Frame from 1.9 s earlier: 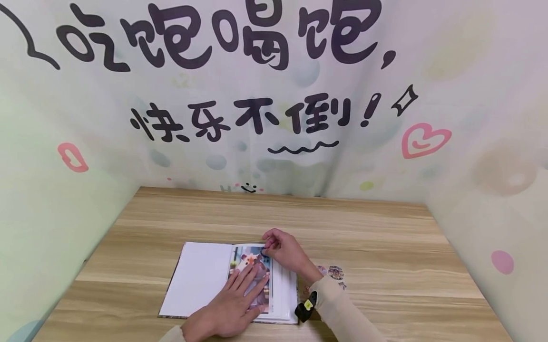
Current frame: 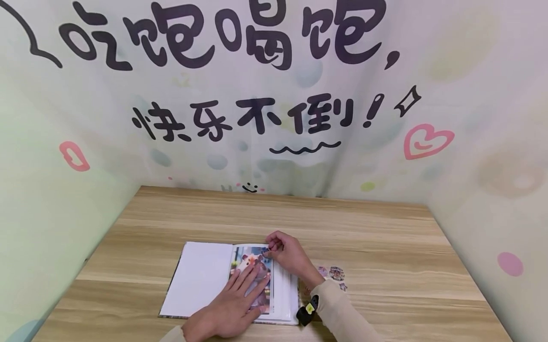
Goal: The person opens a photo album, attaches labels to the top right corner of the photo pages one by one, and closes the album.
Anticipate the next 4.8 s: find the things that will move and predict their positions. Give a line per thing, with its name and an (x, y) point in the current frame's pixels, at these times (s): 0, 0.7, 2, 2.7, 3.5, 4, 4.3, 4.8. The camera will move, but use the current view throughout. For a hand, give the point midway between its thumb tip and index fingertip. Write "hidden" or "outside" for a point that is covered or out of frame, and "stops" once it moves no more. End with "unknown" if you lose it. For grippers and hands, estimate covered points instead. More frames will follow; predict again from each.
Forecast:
right hand: (265, 248) (265, 246) (269, 250) (279, 250) (287, 258) (278, 266) stops

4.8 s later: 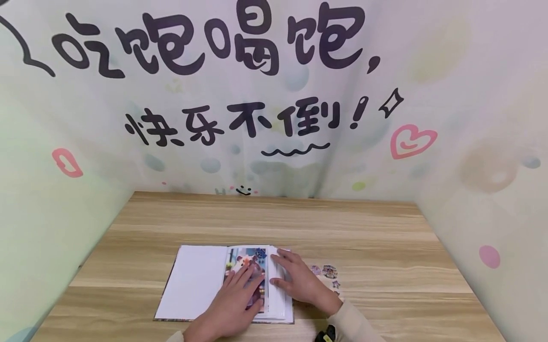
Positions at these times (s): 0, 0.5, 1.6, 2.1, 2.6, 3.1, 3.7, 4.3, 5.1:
dark blue sticker: (260, 253) (260, 253) (253, 244) hidden hidden hidden hidden hidden hidden
left hand: (264, 287) (267, 272) (252, 258) (237, 249) (218, 242) (203, 240) (188, 243) (181, 250) (182, 255)

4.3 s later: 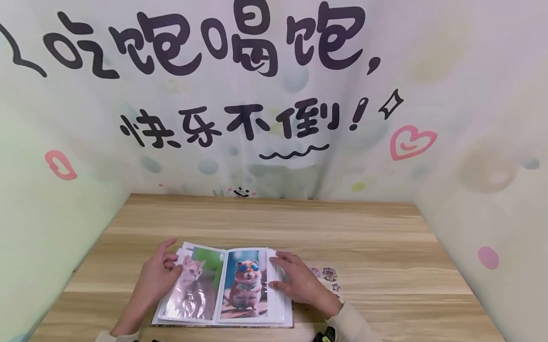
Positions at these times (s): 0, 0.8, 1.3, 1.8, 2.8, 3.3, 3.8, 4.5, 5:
left hand: (179, 254) (179, 258) (180, 260) (184, 266) (206, 278) stops
right hand: (270, 270) (276, 266) (297, 263) (305, 266) (313, 270) (314, 269) stops

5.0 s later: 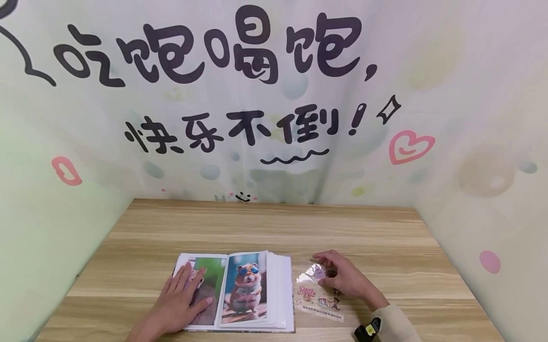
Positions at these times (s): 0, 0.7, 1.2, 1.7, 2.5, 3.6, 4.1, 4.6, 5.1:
clear sticker sheet: (319, 290) (320, 290) (322, 288) (325, 284) (324, 280) (295, 297) (292, 299) (290, 300) (283, 302)
small pale purple sticker: (319, 273) (321, 273) (324, 272) (326, 269) (325, 264) (296, 278) (293, 281) (291, 282) (288, 280)
right hand: (315, 270) (317, 266) (322, 262) (326, 259) (325, 255) (296, 268) (293, 271) (290, 273) (288, 276)

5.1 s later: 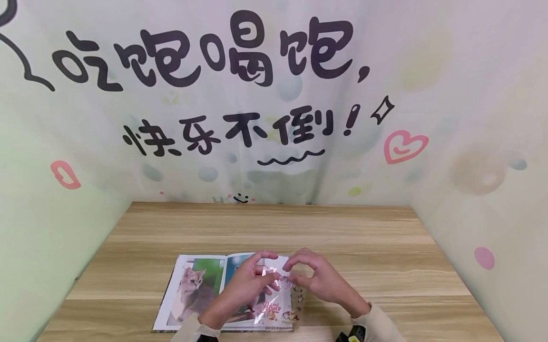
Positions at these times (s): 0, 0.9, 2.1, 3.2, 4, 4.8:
clear sticker sheet: (281, 300) (278, 301) (285, 307) (285, 305) (295, 305) (308, 304)
small pale purple sticker: (285, 278) (284, 280) (287, 284) (300, 273) stops
left hand: (278, 264) (278, 266) (279, 271) (273, 272) (286, 273) (296, 279)
right hand: (285, 275) (282, 279) (285, 280) (302, 266) (304, 267) (306, 266)

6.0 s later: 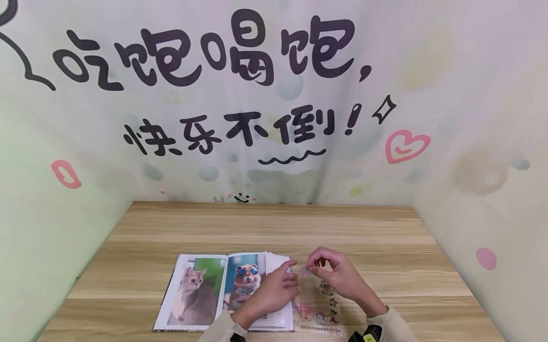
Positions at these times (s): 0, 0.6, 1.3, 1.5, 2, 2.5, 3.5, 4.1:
small pale purple sticker: (305, 272) (306, 270) (307, 268) (307, 268) (301, 267) (296, 264) (278, 261) (275, 261)
left hand: (299, 275) (298, 273) (294, 269) (289, 267) (274, 265) (255, 262) (225, 263) (213, 268)
right hand: (308, 268) (309, 267) (311, 263) (309, 262) (303, 260) (298, 259) (280, 255) (276, 255)

